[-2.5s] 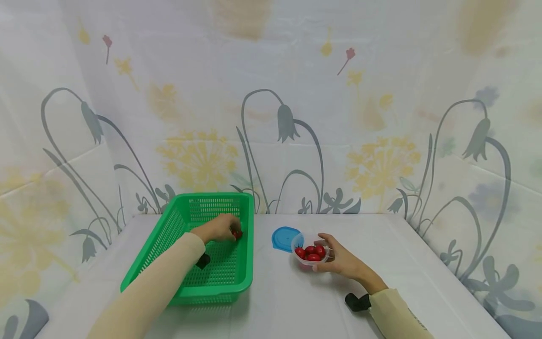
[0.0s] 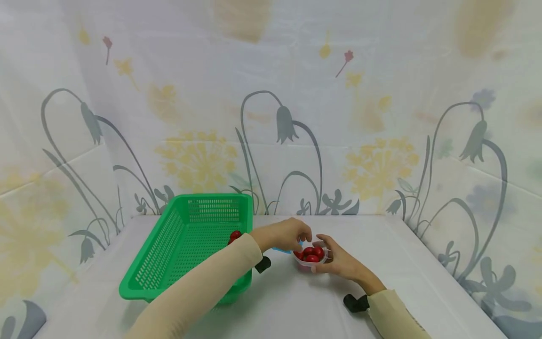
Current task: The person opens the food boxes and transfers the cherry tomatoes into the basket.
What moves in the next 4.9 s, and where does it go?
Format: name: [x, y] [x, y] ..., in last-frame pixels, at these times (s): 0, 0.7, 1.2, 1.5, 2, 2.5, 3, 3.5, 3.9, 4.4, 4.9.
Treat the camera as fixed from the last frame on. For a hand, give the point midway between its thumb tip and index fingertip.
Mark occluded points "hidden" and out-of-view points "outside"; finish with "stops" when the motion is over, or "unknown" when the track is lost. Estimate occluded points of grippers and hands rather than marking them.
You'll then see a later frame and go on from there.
red cherry tomato: [298, 254] hidden hidden hidden hidden [304, 253] [301, 248] [279, 236] [260, 230] [240, 229] [229, 238]
left hand: [308, 246] [309, 255] [311, 256] [310, 257] [310, 259] [309, 258] [305, 249] [286, 239] [265, 232] [247, 229] [236, 239]

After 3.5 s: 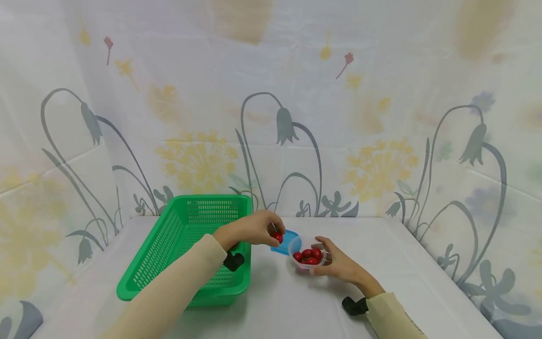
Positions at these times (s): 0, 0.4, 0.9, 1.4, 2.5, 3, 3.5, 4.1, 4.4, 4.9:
red cherry tomato: [279, 237] [259, 231] [239, 230] [228, 239] [220, 253] [217, 242] stops
left hand: [285, 241] [264, 233] [246, 231] [235, 240] [232, 246] [243, 233] [270, 229] [290, 235] [302, 239] [311, 253]

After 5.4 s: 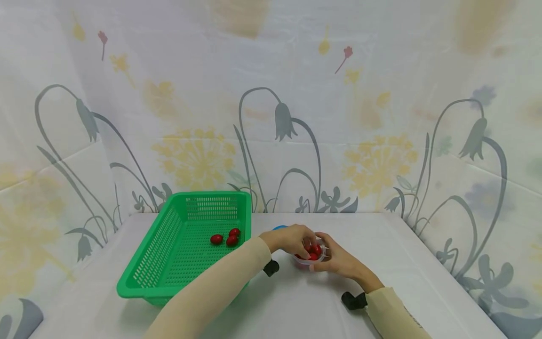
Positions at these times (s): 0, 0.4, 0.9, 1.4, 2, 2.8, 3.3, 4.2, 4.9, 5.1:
red cherry tomato: hidden hidden hidden hidden [309, 250] [295, 237] [266, 223] [232, 231] [232, 243] [232, 246]
left hand: [314, 253] [311, 256] [314, 257] [314, 258] [314, 255] [301, 240] [272, 224] [237, 232] [237, 244] [237, 245]

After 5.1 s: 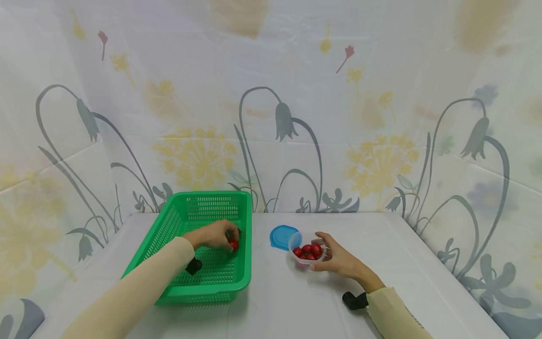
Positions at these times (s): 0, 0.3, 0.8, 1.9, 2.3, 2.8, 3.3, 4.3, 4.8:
left hand: [238, 245] [237, 244] [238, 240] [285, 224] [305, 234] [316, 245] [317, 249] stops

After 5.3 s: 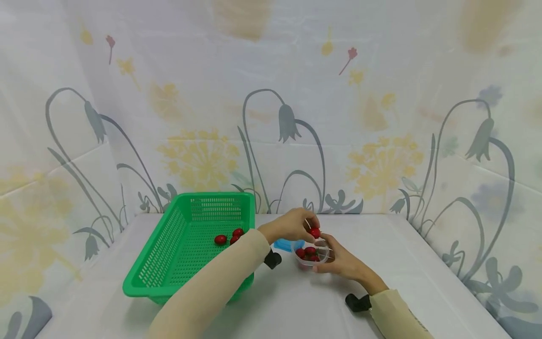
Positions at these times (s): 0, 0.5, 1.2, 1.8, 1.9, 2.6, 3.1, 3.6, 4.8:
red cherry tomato: [315, 233] [291, 223] [250, 222] [226, 234] [225, 237] [225, 246] [225, 253] stops
left hand: [319, 235] [296, 226] [255, 224] [230, 236] [229, 238] [228, 243] [230, 237] [255, 217] [312, 244]

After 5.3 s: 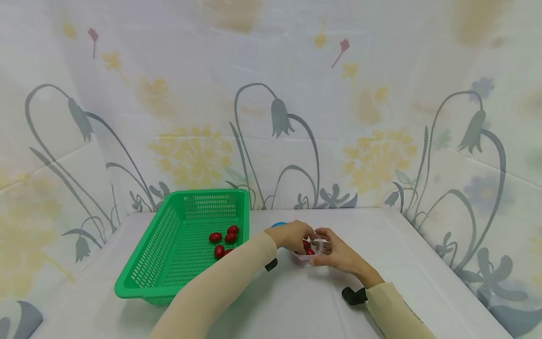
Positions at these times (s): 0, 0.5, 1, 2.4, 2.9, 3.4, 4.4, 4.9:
red cherry tomato: [310, 252] [310, 252] hidden hidden [309, 246] [296, 226] [233, 228] [230, 239]
left hand: [311, 246] [312, 252] [311, 253] [313, 254] [312, 248] [300, 228] [238, 229] [236, 238]

